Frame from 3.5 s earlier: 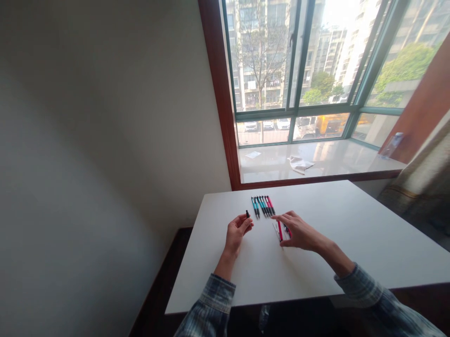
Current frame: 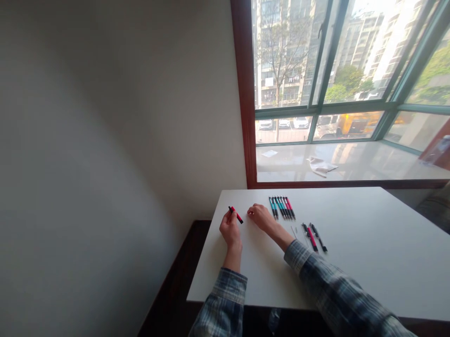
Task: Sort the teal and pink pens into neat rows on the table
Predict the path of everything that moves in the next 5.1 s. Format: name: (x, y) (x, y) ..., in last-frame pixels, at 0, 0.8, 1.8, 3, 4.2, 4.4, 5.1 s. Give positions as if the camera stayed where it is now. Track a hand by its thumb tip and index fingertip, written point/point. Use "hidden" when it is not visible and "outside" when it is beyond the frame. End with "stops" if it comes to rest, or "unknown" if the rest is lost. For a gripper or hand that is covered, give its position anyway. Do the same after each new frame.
pink pen barrel: (238, 217) (260, 219) (273, 223) (273, 224) (275, 232) stops
black pen grip tip: (231, 209) (258, 210) (271, 217) (271, 219) (277, 223) stops
thin pen refill: (294, 233) (294, 233) (294, 233) hidden (285, 216) stops
left hand: (236, 211)/(234, 209) (261, 214)/(259, 211) (277, 221)/(275, 218) (276, 223)/(275, 220) (280, 229)/(279, 225) stops
right hand: (251, 214)/(248, 215) (276, 205)/(274, 206) (291, 220)/(290, 222) (278, 214)/(277, 213) (295, 207)/(294, 206) (294, 207)/(294, 203) (290, 211)/(289, 207)

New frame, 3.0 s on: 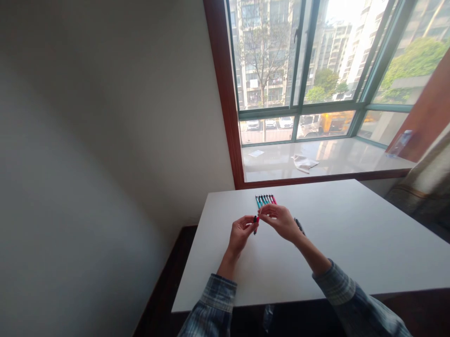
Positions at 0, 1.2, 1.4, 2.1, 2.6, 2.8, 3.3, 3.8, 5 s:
pink pen barrel: (257, 225) (260, 232) (260, 232) (260, 233) (261, 232) (256, 220) (248, 220) (248, 221) (255, 224)
black pen grip tip: (255, 220) (261, 222) (262, 223) (262, 223) (263, 219) (283, 199) (275, 208) (271, 212) (265, 220)
thin pen refill: hidden (268, 215) (268, 216) (268, 216) (264, 216) (263, 216) (259, 215) (259, 217) hidden
left hand: (259, 223)/(258, 220) (264, 228)/(263, 225) (265, 229)/(264, 225) (265, 228)/(264, 225) (266, 228)/(265, 225) (258, 222)/(259, 220) (250, 221)/(253, 219) (250, 222)/(254, 220) (258, 224)/(260, 223)
right hand: (260, 214)/(260, 214) (277, 205)/(276, 204) (276, 206)/(277, 202) (273, 210)/(272, 206) (269, 216)/(267, 214) (285, 199)/(281, 196) (276, 211)/(273, 207) (275, 214)/(272, 211) (269, 220)/(268, 218)

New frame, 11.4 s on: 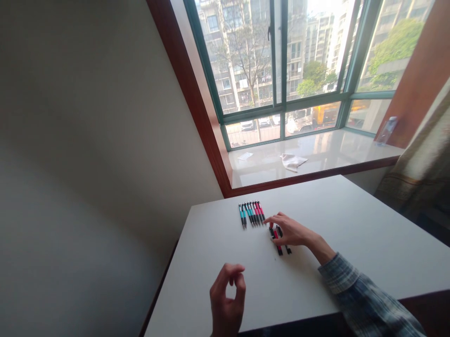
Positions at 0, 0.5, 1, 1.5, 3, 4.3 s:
pink pen barrel: (278, 242) (278, 242) (278, 242) (278, 242) (278, 242) (258, 242)
black pen grip tip: (271, 231) (259, 226) (248, 224) (255, 222) (258, 224) hidden
left hand: (240, 276)/(245, 276) (259, 226)/(256, 224) (253, 223)/(252, 220) (257, 225)/(256, 221) (259, 226)/(259, 223) (258, 232)/(260, 229)
right hand: (277, 240)/(265, 224) (259, 233)/(253, 219) (267, 228)/(267, 226) (264, 219)/(262, 218) (262, 223)/(267, 231) (263, 254)/(251, 230)

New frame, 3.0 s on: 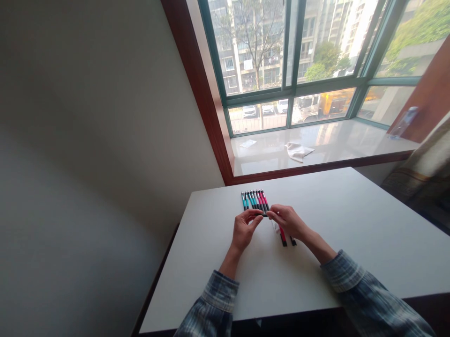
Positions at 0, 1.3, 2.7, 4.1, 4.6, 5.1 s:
pink pen barrel: (283, 235) (263, 233) (261, 232) (248, 223) (251, 225) (253, 228)
black pen grip tip: (263, 214) hidden (258, 218) (242, 210) (251, 214) (254, 217)
left hand: (264, 216)/(263, 213) (263, 223)/(264, 219) (264, 227)/(264, 221) (248, 214)/(247, 211) (254, 217)/(254, 213) (258, 221)/(259, 218)
right hand: (267, 214)/(271, 222) (267, 245)/(256, 220) (262, 216)/(260, 214) (267, 238)/(261, 234) (266, 226)/(266, 225) (262, 214)/(261, 211)

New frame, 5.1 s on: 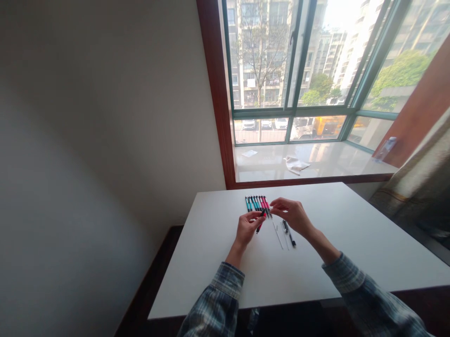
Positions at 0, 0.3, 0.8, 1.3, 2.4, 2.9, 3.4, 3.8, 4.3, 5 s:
black pen grip tip: (262, 213) (264, 213) (264, 214) (254, 208) (264, 212) (258, 210) (264, 213) (266, 217) (267, 216) (282, 194)
thin pen refill: (278, 238) (278, 238) (278, 238) (278, 238) (273, 199) (273, 203) (272, 207) (272, 210) (271, 212) hidden
left hand: (266, 217)/(265, 215) (268, 217)/(267, 215) (269, 219)/(268, 215) (260, 211)/(258, 209) (270, 218)/(267, 215) (263, 214)/(262, 211) (268, 218)/(266, 215) (271, 222)/(269, 219) (271, 222)/(269, 219) (263, 216)/(263, 215)
right hand: (271, 209)/(270, 207) (267, 213)/(266, 212) (266, 216)/(265, 212) (282, 234)/(283, 237) (270, 206)/(271, 206) (281, 226)/(278, 226) (276, 210)/(274, 209) (279, 201)/(281, 200) (274, 208)/(275, 203) (283, 198)/(278, 193)

